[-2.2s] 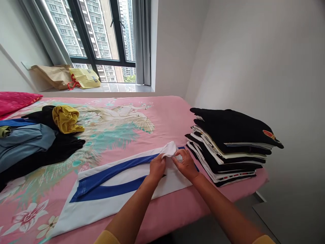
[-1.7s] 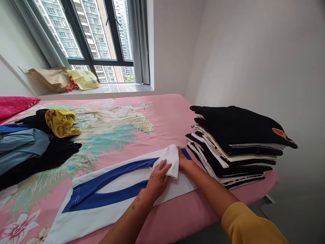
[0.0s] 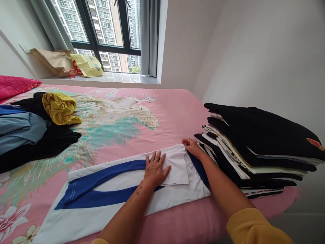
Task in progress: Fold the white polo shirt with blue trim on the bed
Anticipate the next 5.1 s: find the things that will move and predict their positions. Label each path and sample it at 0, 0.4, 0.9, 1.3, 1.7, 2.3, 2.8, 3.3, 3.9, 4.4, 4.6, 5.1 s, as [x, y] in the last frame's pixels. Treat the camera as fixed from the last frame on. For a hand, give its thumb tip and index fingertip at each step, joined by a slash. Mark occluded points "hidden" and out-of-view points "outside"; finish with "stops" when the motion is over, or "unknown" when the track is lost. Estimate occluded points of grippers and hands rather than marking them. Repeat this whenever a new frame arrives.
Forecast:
white polo shirt with blue trim: [131, 186] [131, 186] [132, 186] [131, 185] [138, 184] [138, 183] [137, 184] [137, 182] [137, 183] stops
left hand: [169, 166]/[166, 154] [169, 166]/[165, 154] [168, 166]/[165, 154] [176, 173]/[170, 156] [184, 179]/[187, 169] [188, 178]/[192, 169] [182, 177]/[187, 174] [171, 161]/[175, 167] [165, 157]/[171, 158] [170, 164]/[176, 163] [176, 170]/[183, 167] [185, 183]/[187, 173]
right hand: [184, 145]/[182, 141] [179, 149]/[178, 146] [181, 144]/[180, 144] [181, 145]/[180, 145] [181, 145]/[178, 143] [181, 144]/[179, 143] [185, 144]/[183, 142] [179, 164]/[171, 159] [180, 147]/[179, 143] [181, 144]/[184, 144] [180, 145]/[182, 144] [182, 144]/[181, 143]

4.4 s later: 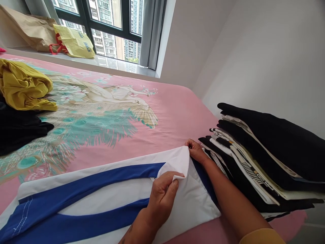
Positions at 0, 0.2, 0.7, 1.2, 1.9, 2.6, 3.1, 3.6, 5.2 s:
white polo shirt with blue trim: [128, 201] [128, 200] [127, 201] [127, 202] [125, 205] [131, 212] outside outside outside
left hand: [177, 180]/[185, 177] [185, 189]/[194, 184] [193, 203]/[194, 189] [190, 207]/[193, 190] [194, 224]/[197, 201] outside unknown
right hand: [184, 148]/[187, 148] [183, 149]/[185, 148] [185, 148]/[183, 147] [184, 144]/[188, 149] [180, 171]/[177, 160] [212, 231]/[195, 210] outside/[206, 230] outside outside

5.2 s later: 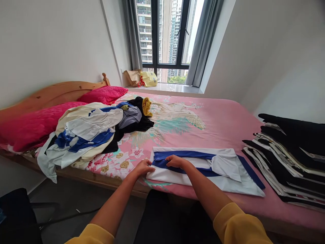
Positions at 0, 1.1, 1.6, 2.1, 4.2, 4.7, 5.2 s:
white polo shirt with blue trim: [201, 169] [201, 168] [203, 169] [202, 167] [223, 161] [226, 158] [227, 159]
left hand: [155, 170]/[153, 164] [153, 173]/[145, 177] [151, 176]/[146, 178] [153, 178]/[152, 166] [243, 162]/[233, 153] [245, 162]/[234, 151] [245, 167]/[237, 155]
right hand: [166, 166]/[165, 166] [187, 190]/[182, 180] [189, 187]/[187, 187] [179, 191]/[175, 178] unknown

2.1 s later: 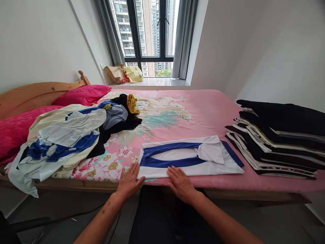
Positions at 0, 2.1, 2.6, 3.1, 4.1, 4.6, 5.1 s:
white polo shirt with blue trim: [188, 158] [207, 149] [210, 146] [211, 146] [212, 151] [213, 152] [210, 153]
left hand: [143, 176]/[141, 165] [225, 148]/[216, 141] [226, 147]/[217, 139] [227, 151]/[220, 141] [202, 171]/[202, 161] [189, 141]/[186, 136] [185, 161]/[195, 156]

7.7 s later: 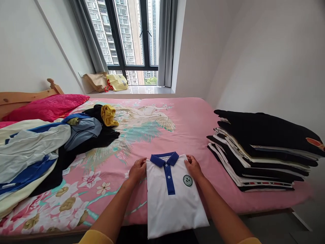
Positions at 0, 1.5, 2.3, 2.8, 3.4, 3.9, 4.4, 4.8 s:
white polo shirt with blue trim: [174, 192] [170, 173] [170, 174] [170, 183] [170, 185] [170, 185] [170, 184] [171, 190]
left hand: [146, 163]/[147, 159] [152, 158]/[147, 164] [151, 159]/[150, 164] [150, 162]/[147, 164] [143, 168]/[143, 169] [142, 168]/[144, 171] [140, 166]/[143, 167] [140, 163]/[142, 162]
right hand: [186, 160]/[185, 156] [181, 152]/[187, 156] [181, 154]/[185, 158] [191, 155]/[192, 157] [192, 195]/[189, 184] [190, 196]/[187, 184] [190, 196]/[187, 184] [191, 192]/[187, 184]

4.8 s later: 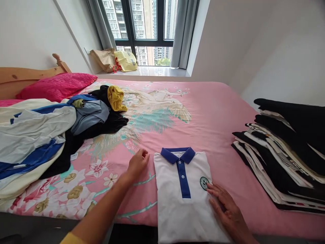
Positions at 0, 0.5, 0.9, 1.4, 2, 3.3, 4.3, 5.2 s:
white polo shirt with blue trim: [187, 193] [187, 193] [186, 195] [187, 195] [189, 200] [192, 217] [186, 205] [186, 205]
left hand: [150, 157]/[152, 155] [164, 198]/[162, 182] [159, 169]/[158, 158] [159, 193]/[156, 178] [164, 240]/[159, 242] outside/[155, 234] [158, 170]/[155, 170] [158, 161]/[154, 156]
right hand: [212, 201]/[207, 189] [194, 188]/[196, 173] [196, 178]/[195, 169] [216, 194]/[218, 181] [230, 232]/[231, 240] outside/[236, 230] [206, 193]/[205, 181] [211, 188]/[208, 180]

